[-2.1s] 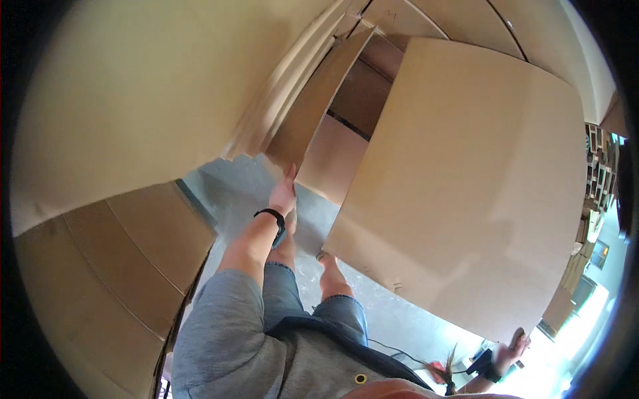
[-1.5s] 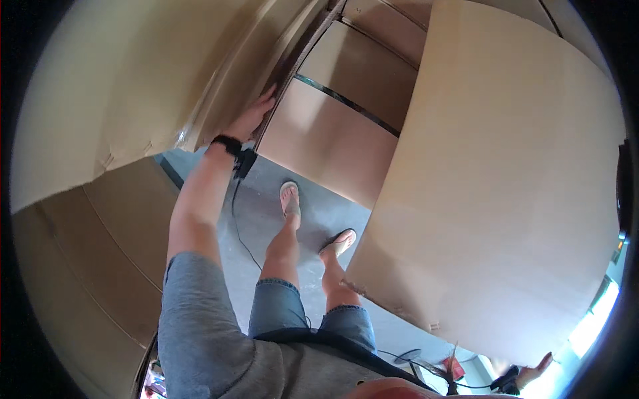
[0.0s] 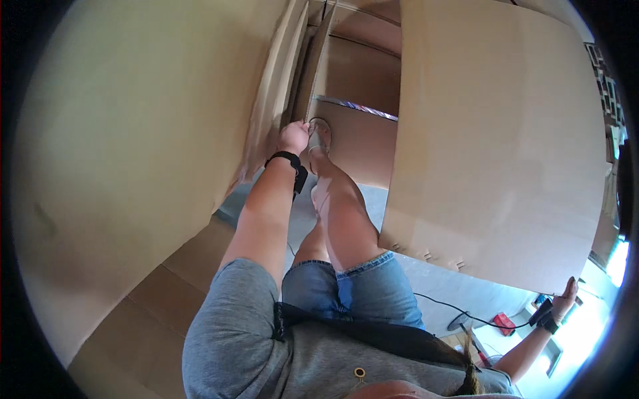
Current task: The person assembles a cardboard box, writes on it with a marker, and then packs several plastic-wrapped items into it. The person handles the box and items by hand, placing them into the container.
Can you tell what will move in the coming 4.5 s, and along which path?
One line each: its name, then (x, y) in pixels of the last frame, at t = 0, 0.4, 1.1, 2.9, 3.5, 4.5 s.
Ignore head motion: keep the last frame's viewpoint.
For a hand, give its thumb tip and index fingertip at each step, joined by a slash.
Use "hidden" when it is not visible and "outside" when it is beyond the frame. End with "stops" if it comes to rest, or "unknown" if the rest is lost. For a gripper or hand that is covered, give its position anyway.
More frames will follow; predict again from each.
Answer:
empty open cardboard box: (489, 150) (497, 148) (460, 142) (412, 106) (473, 135) (478, 247)
filled cardboard box: (357, 110) (367, 111) (309, 114) (393, 120) stops
left hand: (307, 123)/(303, 122) (350, 138)/(344, 130) (333, 182)/(336, 170) (250, 155)/(254, 151) (425, 239)/(428, 202) (454, 332)/(453, 328)
right hand: (575, 286)/(573, 277) (570, 286)/(573, 280) (521, 255)/(515, 246) (472, 211)/(474, 206) (473, 222)/(472, 211) (470, 349)/(466, 345)

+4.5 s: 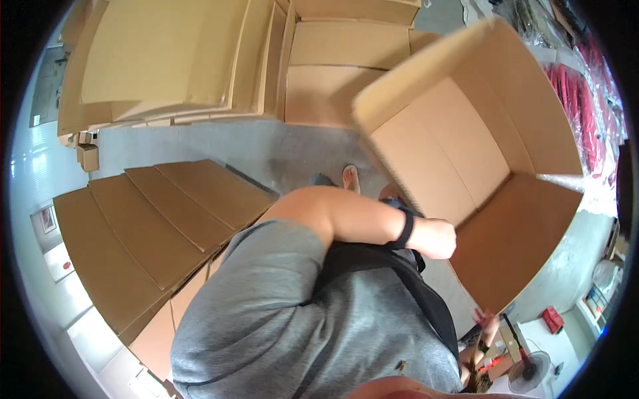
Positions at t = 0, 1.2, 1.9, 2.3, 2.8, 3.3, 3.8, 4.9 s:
empty open cardboard box: (464, 160) (475, 234) (481, 226) (487, 239) (479, 238) (473, 234) (476, 228) (477, 199)
left hand: (439, 252)/(438, 248) (375, 141)/(371, 136) (262, 169)/(260, 167) (258, 185)/(258, 184) (265, 194)/(262, 192) (271, 167)/(268, 163) (256, 184)/(254, 182) (269, 162)/(268, 160)
right hand: (493, 310)/(489, 307) (497, 281)/(497, 280) (489, 250)/(489, 250) (485, 261)/(488, 260) (469, 255)/(470, 256) (464, 252)/(465, 252) (458, 243)/(460, 244) (456, 219)/(459, 216)

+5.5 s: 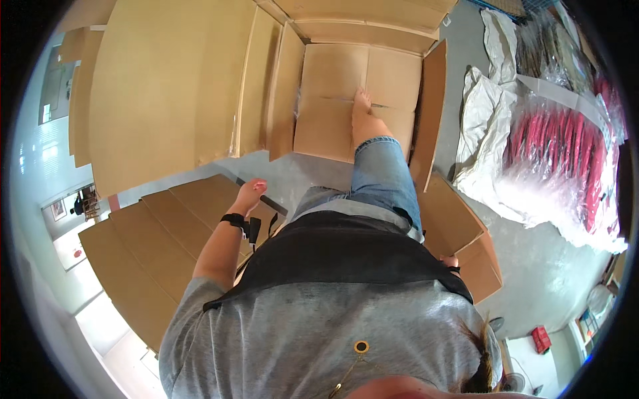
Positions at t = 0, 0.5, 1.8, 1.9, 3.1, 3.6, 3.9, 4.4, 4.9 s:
empty open cardboard box: (459, 234) (462, 238) (473, 262) (469, 261) (461, 249) (460, 228) (460, 207) (425, 144) (414, 132)
filled cardboard box: (354, 100) (354, 100) (354, 100) (354, 100) (354, 100) (354, 100) (354, 100) (354, 100) (315, 88)
left hand: (264, 185)/(265, 182) (277, 229)/(278, 228) (270, 222)/(266, 221) (274, 195)/(273, 192) (289, 208)/(289, 203) (270, 222)/(271, 223) (272, 244)/(271, 245) (282, 175)/(279, 168) (282, 155)/(275, 143)
right hand: (439, 256)/(444, 253) (444, 249)/(449, 247) (445, 261)/(448, 259) (441, 262)/(443, 260) (432, 260)/(434, 255) (460, 246)/(460, 240) (488, 229)/(488, 219) (437, 156)/(439, 144) (433, 165)/(434, 147)

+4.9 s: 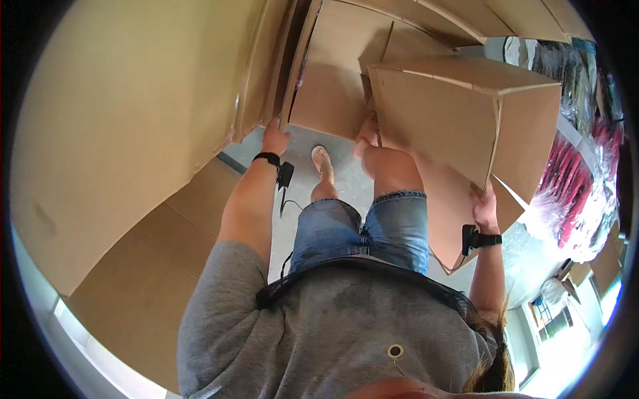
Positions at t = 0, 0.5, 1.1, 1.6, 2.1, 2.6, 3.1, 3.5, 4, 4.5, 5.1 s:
empty open cardboard box: (459, 150) (448, 153) (464, 145) (455, 140) (446, 135) (438, 125) (442, 117) (424, 111) (387, 92) (368, 87) (365, 67)
filled cardboard box: (349, 65) (340, 78) (353, 84) (351, 79) (339, 82) (324, 86) (324, 86) (324, 86) hidden hidden hidden
left hand: (286, 135)/(277, 119) (298, 137)/(295, 118) (342, 144)/(348, 130) (341, 143)/(347, 135) (342, 143)/(348, 131) (327, 185)/(326, 167) (366, 170)/(367, 144) (353, 139)/(361, 107) (267, 95)/(278, 68) (257, 191)/(263, 174) (259, 159)/(254, 152)
right hand: (472, 191)/(476, 173) (470, 219)/(474, 210) (514, 193)/(520, 186) (493, 118)/(493, 114) (453, 93)/(451, 92) (411, 127)/(420, 112) (364, 172)/(371, 146) (407, 266)/(411, 255) (368, 294)/(365, 293) (414, 257)/(417, 251) (415, 239)/(417, 233)

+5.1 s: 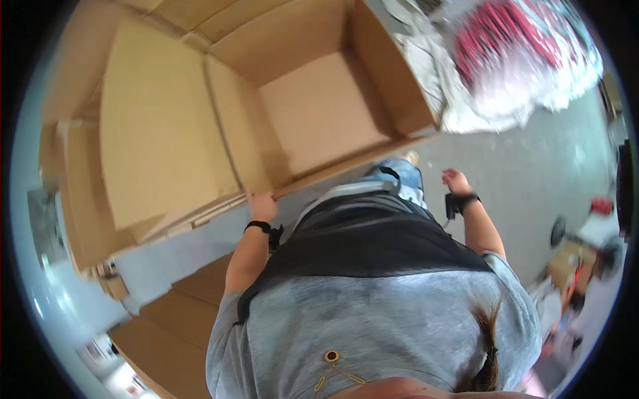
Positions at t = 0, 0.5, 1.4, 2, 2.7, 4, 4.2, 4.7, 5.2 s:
empty open cardboard box: (310, 105) (313, 104) (315, 94) (313, 91) (303, 90) stops
left hand: (277, 198)/(272, 197) (287, 202)/(282, 181) (381, 171)/(372, 154) (365, 163)/(360, 155) (361, 182)/(344, 166) (535, 88)/(529, 94) (496, 68)/(486, 69) (416, 55)/(417, 68) (376, 11)/(373, 20)
right hand: (443, 178)/(442, 174) (461, 259)/(459, 257) (515, 154)/(513, 150) (493, 225)/(492, 225) (503, 156)/(502, 154) (509, 55)/(505, 49) (506, 75)/(502, 70) (515, 126)/(510, 126) (494, 56)/(491, 56)

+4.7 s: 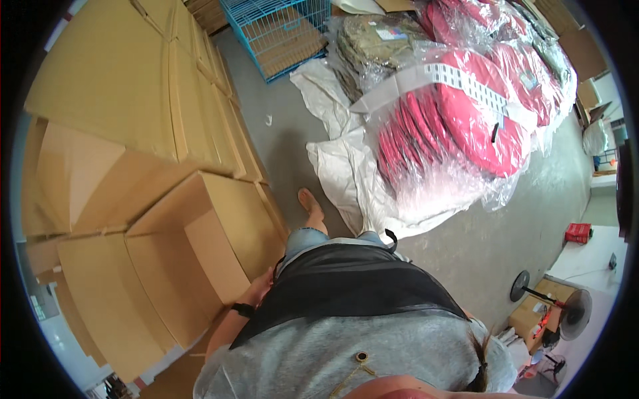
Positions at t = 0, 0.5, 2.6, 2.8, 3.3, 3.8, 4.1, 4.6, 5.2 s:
strip of barcode labels: (464, 84) (464, 84) (472, 103) (471, 105) (472, 107) (472, 89) stops
small barcode sticker: hidden hidden (436, 75) (434, 74) (446, 75) (434, 41) (413, 45) (393, 35) (382, 31)
left hand: (271, 264)/(277, 271) (239, 195)/(243, 195) (433, 74)/(434, 73) (432, 76)/(436, 74) (440, 71)/(440, 69) (428, 42)/(428, 39) (405, 43)/(408, 41) (335, 32)/(334, 33) (312, 53)/(311, 55)
right hand: (411, 290)/(408, 285) (397, 208)/(397, 203) (428, 92)/(430, 91) (428, 94)/(429, 93) (429, 102)/(435, 104) (432, 57)/(433, 61) (413, 49)/(410, 50) (397, 35)/(399, 37) (384, 30)/(387, 30)

